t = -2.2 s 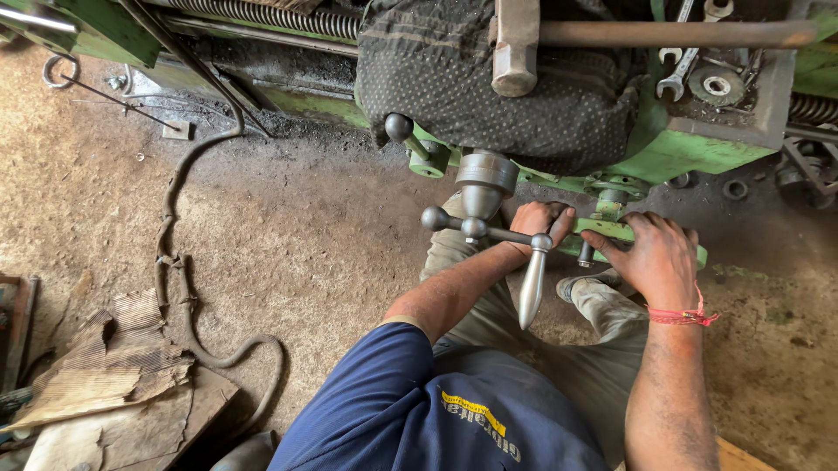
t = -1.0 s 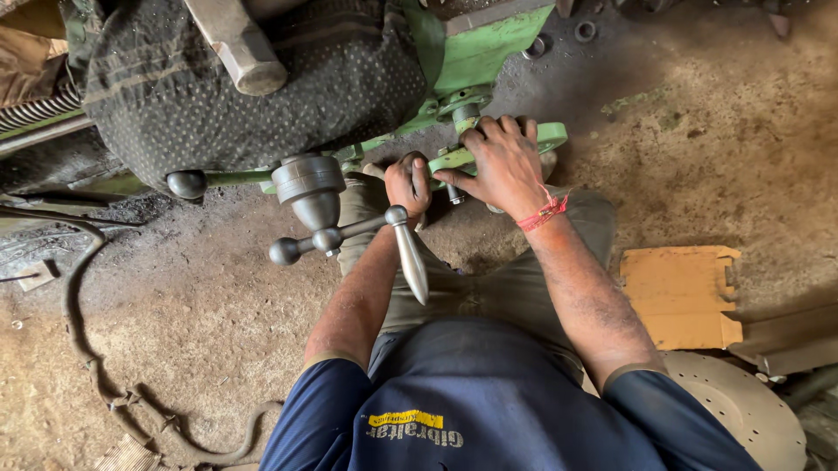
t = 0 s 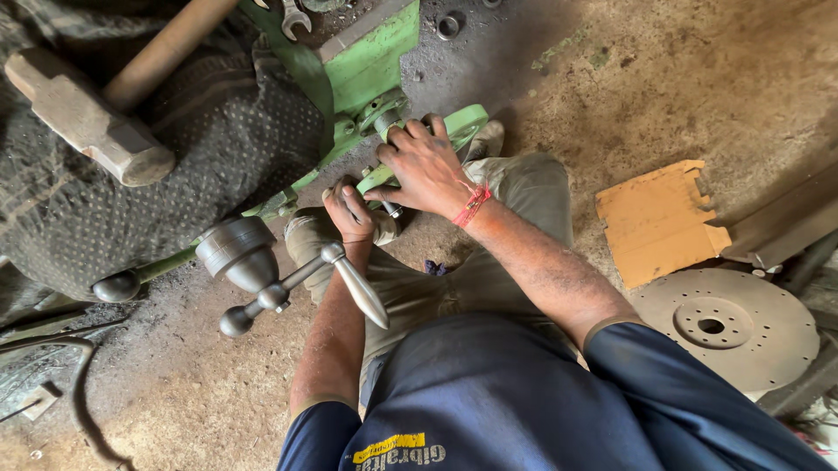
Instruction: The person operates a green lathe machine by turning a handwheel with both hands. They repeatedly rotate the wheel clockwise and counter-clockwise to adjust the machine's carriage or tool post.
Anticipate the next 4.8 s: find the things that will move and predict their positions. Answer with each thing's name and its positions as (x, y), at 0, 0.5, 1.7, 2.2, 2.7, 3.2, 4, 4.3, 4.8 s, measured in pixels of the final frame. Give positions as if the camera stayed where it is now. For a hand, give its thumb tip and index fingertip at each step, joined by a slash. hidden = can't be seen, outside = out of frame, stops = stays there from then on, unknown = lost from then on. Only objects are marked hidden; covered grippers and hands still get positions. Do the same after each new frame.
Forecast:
green handwheel: (423, 153) (424, 155) (427, 149) (433, 140) stops
left hand: (350, 185)/(359, 188) (349, 185)/(360, 189) (404, 212)/(357, 167) (409, 174)/(358, 153) (410, 176)/(371, 158) (411, 184)/(414, 170) (398, 177)/(409, 164) stops
right hand: (371, 201)/(385, 155) (371, 203)/(388, 157) (373, 197)/(388, 153) (379, 183)/(388, 142) (401, 166)/(418, 126) (400, 165)/(418, 127) (411, 166)/(426, 131) (405, 171)/(419, 135) (396, 173)/(415, 135)

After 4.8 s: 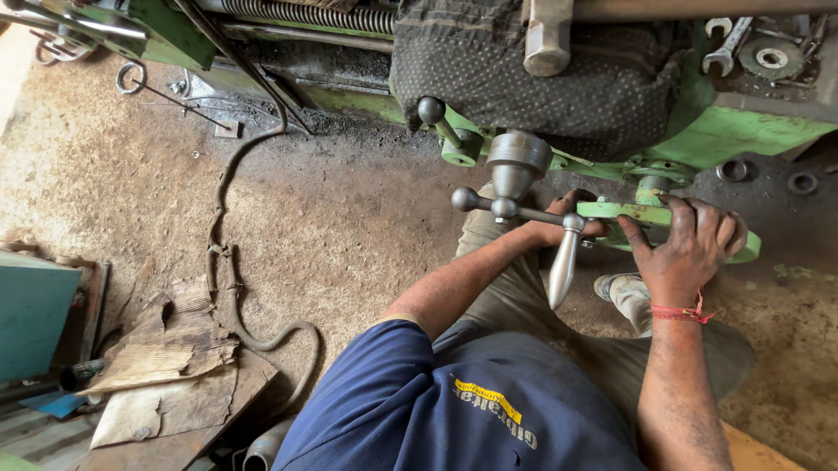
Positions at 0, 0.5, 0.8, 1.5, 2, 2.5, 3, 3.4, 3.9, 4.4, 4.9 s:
green handwheel: (666, 229) (667, 228) (665, 224) (661, 227) (662, 231) (661, 228) (650, 232) (644, 233) (642, 232) stops
left hand: (601, 233)/(621, 226) (610, 229)/(604, 196) (604, 227)/(590, 192) (597, 229)/(585, 197) (603, 229)/(611, 215) (600, 229)/(606, 198) (577, 230)/(568, 194) (568, 230)/(549, 193) (559, 228)/(550, 193) (564, 223)/(562, 197) (558, 223)/(548, 193)
right hand: (623, 224)/(668, 214) (627, 224)/(664, 215) (623, 217)/(662, 206) (612, 215)/(657, 200) (610, 215)/(656, 203) (608, 214)/(650, 198) (599, 219)/(642, 202) (592, 221)/(636, 200) (590, 217)/(635, 199) (583, 217)/(623, 197) (579, 217)/(621, 196)

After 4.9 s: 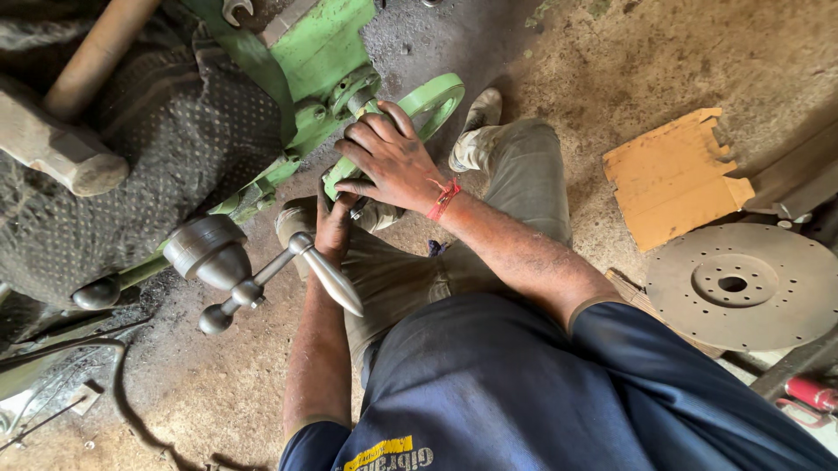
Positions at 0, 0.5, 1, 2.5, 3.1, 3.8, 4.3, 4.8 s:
left hand: (351, 192)/(327, 174) (349, 195)/(330, 173) (346, 198)/(334, 172) (343, 186)/(330, 176) (345, 189)/(328, 176) (346, 197)/(333, 176) (345, 195)/(332, 173) (336, 184)/(338, 167)
right hand: (338, 191)/(342, 144) (338, 191)/(339, 146) (338, 190)/(338, 145) (335, 192)/(334, 151) (335, 191)/(332, 150) (334, 193)/(332, 157) (334, 195)/(332, 160) (327, 190)/(316, 165)

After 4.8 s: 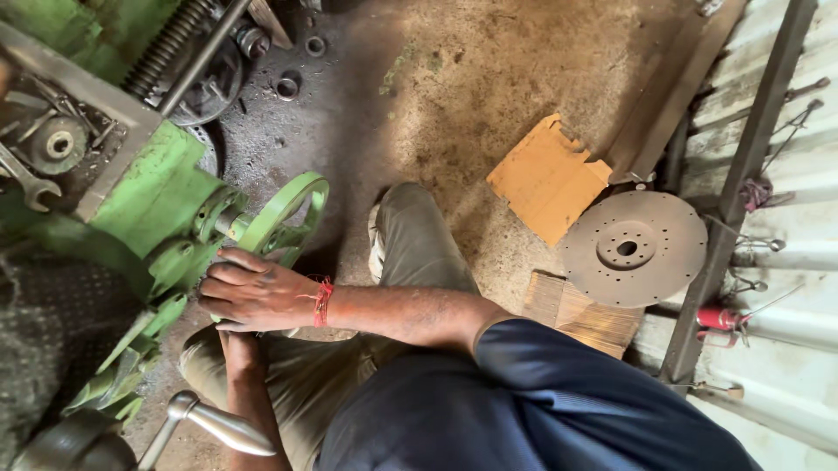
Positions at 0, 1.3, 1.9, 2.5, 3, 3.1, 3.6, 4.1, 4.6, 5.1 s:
left hand: (238, 302)/(237, 282) (246, 300)/(245, 282) (249, 300)/(245, 281) (265, 289)/(246, 283) (267, 298)/(256, 292) (267, 298)/(259, 295) (268, 297)/(259, 292) (258, 296)/(254, 302) (261, 298)/(253, 300) (266, 294)/(253, 293)
right hand: (222, 319)/(199, 300) (230, 321)/(213, 300) (224, 322)/(210, 305) (225, 321)/(212, 308) (234, 278)/(236, 235) (239, 276)/(242, 229) (236, 282)/(235, 235) (236, 288)/(234, 237) stops

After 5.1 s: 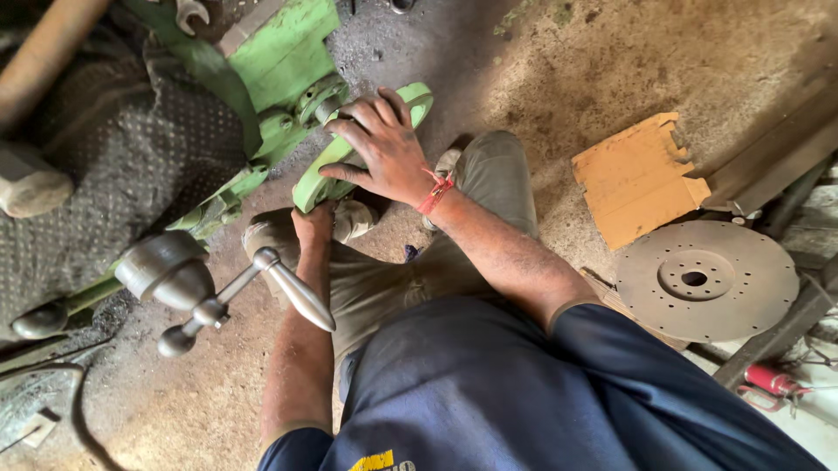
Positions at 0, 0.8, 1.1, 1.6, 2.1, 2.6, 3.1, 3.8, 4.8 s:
right hand: (320, 176)/(334, 127) (319, 179)/(331, 129) (319, 180)/(331, 129) (320, 180)/(333, 131) (321, 183)/(334, 132) (319, 184)/(333, 134) (319, 187)/(331, 136) (319, 189)/(330, 140) (314, 192)/(324, 146)

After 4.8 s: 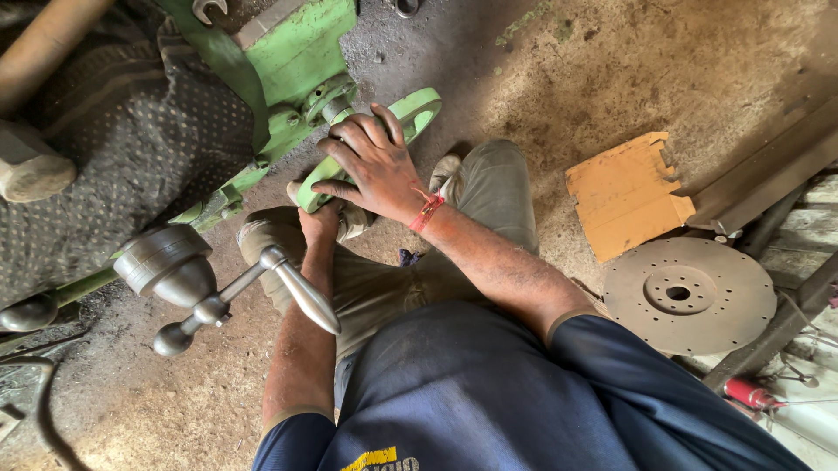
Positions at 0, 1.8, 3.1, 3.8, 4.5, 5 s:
left hand: (343, 198)/(324, 187) (324, 183)/(319, 155) (333, 189)/(299, 171) (323, 182)/(309, 180) (321, 183)/(305, 180) (317, 180)/(299, 186)
right hand: (313, 190)/(325, 143) (318, 191)/(323, 144) (331, 179)/(347, 126) (338, 171)/(350, 118) (353, 161)/(375, 107) (350, 164)/(369, 109)

